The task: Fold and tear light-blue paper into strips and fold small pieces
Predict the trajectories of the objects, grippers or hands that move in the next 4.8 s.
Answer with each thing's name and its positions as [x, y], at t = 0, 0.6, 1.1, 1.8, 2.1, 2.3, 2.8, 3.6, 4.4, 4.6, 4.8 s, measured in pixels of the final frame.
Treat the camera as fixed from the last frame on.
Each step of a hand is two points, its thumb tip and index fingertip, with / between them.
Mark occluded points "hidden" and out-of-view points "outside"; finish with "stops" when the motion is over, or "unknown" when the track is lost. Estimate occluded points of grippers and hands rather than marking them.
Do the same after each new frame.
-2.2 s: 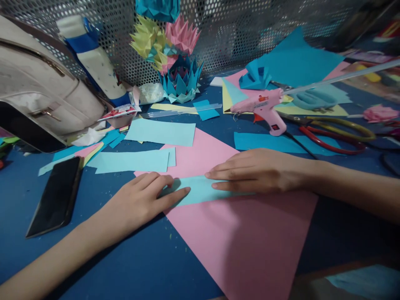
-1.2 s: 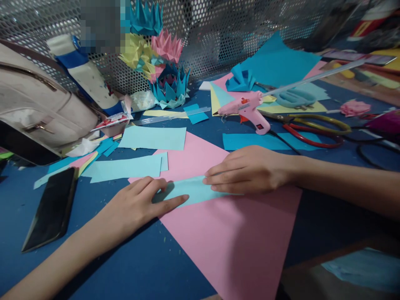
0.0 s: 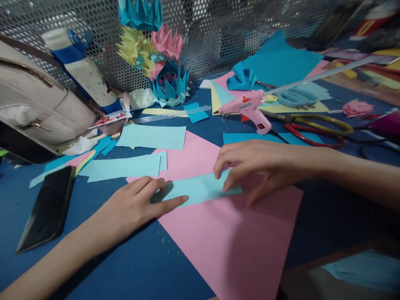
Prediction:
left hand: [152, 198]/[186, 196] [151, 197]/[186, 197] [150, 196]/[186, 198] [150, 197]/[188, 197] [150, 198]/[190, 196] [152, 198]/[190, 197] [160, 200]/[194, 197] [160, 198]/[195, 193] [165, 197]/[200, 194] [169, 196]/[209, 193] [173, 195]/[215, 192]
right hand: [243, 204]/[229, 194] [216, 200]/[190, 179] [216, 199]/[190, 180] [217, 188]/[191, 180] [218, 188]/[191, 180] [219, 187]/[192, 181] [221, 186]/[191, 180] [217, 186]/[190, 184] [217, 188]/[190, 183] [219, 190]/[191, 181] [221, 188]/[193, 181]

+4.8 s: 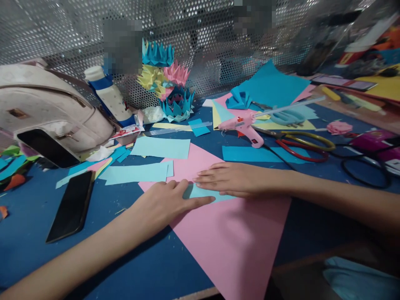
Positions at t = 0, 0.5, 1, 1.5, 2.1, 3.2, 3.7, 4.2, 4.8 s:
folded light-blue paper sheet: [196, 193] [197, 193] [196, 194] [187, 196] [189, 194] [190, 196] [198, 195] [191, 194] [182, 209]
left hand: [178, 198]/[214, 196] [182, 199]/[216, 197] [207, 243]/[208, 209] [215, 287]/[206, 212] [218, 287]/[202, 212] [218, 291]/[209, 213] [187, 211]/[192, 197] [173, 198]/[185, 187] [168, 206]/[185, 188]
right hand: [220, 193]/[196, 186] [220, 194]/[197, 187] [219, 194]/[198, 187] [188, 200]/[171, 187] [157, 204]/[142, 193] [235, 192]/[213, 178] [223, 204]/[206, 181] [200, 194]/[192, 187] [182, 186]/[202, 198]

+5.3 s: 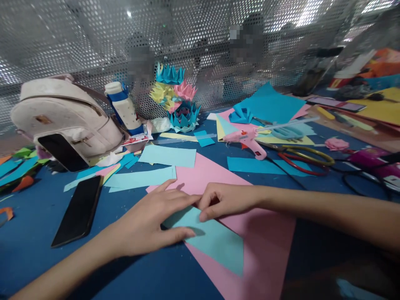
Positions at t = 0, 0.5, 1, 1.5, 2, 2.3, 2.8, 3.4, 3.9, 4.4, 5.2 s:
folded light-blue paper sheet: [199, 227] [196, 224] [189, 198] [171, 182] [162, 164] [173, 178] [188, 171] [216, 239] [174, 248] [177, 240] [187, 230]
left hand: [194, 233]/[206, 205] [184, 210]/[178, 221] [159, 174]/[146, 182] [142, 156]/[133, 164] [134, 153]/[128, 160] [153, 164]/[141, 174] [150, 157]/[151, 148] [181, 189]/[171, 181] [188, 198]/[181, 191] [188, 190]/[183, 176] [193, 209]/[191, 185]
right hand: [200, 221]/[218, 219] [194, 217]/[198, 213] [200, 189]/[206, 188] [200, 183]/[208, 182] [199, 172]/[203, 172] [195, 177]/[191, 168] [197, 169]/[204, 174] [193, 190]/[182, 179] [194, 199]/[199, 195] [193, 192]/[205, 193] [196, 181]/[202, 178]

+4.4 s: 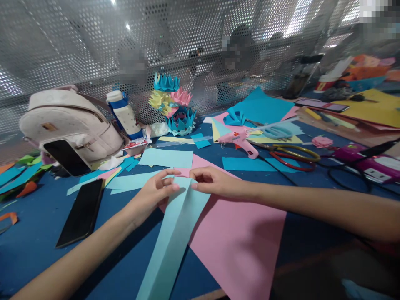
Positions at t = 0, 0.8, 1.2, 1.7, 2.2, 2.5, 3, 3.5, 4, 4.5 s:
folded light-blue paper sheet: [176, 231] [185, 223] [173, 214] [187, 207] [201, 199] [206, 205] [202, 207] stops
left hand: [184, 185]/[180, 175] [190, 203]/[188, 183] [181, 196]/[183, 188] [182, 220]/[182, 182] [174, 199]/[179, 193] [177, 197]/[193, 189] [181, 216]/[195, 202] [181, 227]/[196, 213] [181, 229]/[195, 216] [191, 221]/[195, 206]
right hand: [189, 187]/[200, 189] [192, 178]/[198, 176] [193, 170]/[196, 176] [203, 184]/[211, 183] [226, 183]/[226, 183] [212, 194]/[196, 190] [214, 216]/[196, 202] [218, 215]/[203, 206] stops

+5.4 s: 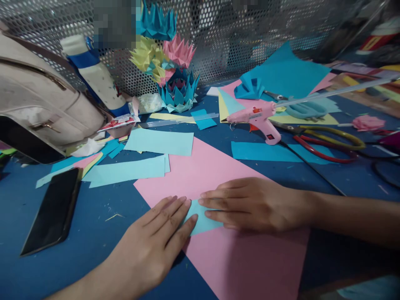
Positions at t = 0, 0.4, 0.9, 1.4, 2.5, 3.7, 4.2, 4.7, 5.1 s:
folded light-blue paper sheet: [204, 218] [202, 218] [197, 223] [165, 224] [184, 206] [192, 212] [199, 205] [200, 206] [207, 225]
left hand: [184, 237]/[198, 218] [198, 279]/[201, 239] [199, 286]/[200, 240] outside/[197, 245] [145, 209]/[162, 204] [155, 211]/[170, 202] [157, 229]/[179, 218] [151, 220]/[173, 210] [155, 197]/[168, 202]
right hand: [227, 226]/[205, 214] [222, 233]/[202, 212] [190, 246]/[163, 212] [169, 236]/[147, 214] [202, 202]/[182, 200] [209, 208]/[187, 206] [207, 216]/[185, 213] [209, 215]/[187, 213] [217, 217]/[189, 200]

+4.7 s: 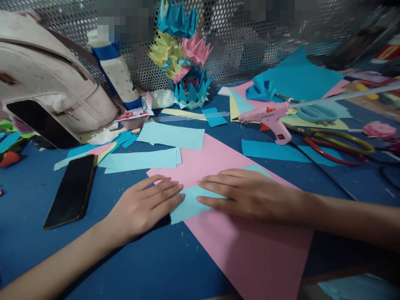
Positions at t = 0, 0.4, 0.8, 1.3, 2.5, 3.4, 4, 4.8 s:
folded light-blue paper sheet: [214, 195] [222, 210] [226, 196] [230, 200] [225, 196] [226, 192] [219, 192] [240, 250]
left hand: [168, 205]/[187, 197] [173, 183]/[185, 188] [195, 191]/[198, 184] [189, 186]/[196, 186] [191, 188]/[197, 184] [200, 203]/[194, 185] [176, 168]/[173, 168] [189, 184]/[193, 178]
right hand: [221, 204]/[200, 201] [232, 205]/[205, 188] [235, 179]/[230, 181] [236, 187]/[217, 183] [232, 198]/[206, 191] [228, 199]/[216, 180] [207, 200]/[201, 180] [196, 203]/[195, 182]

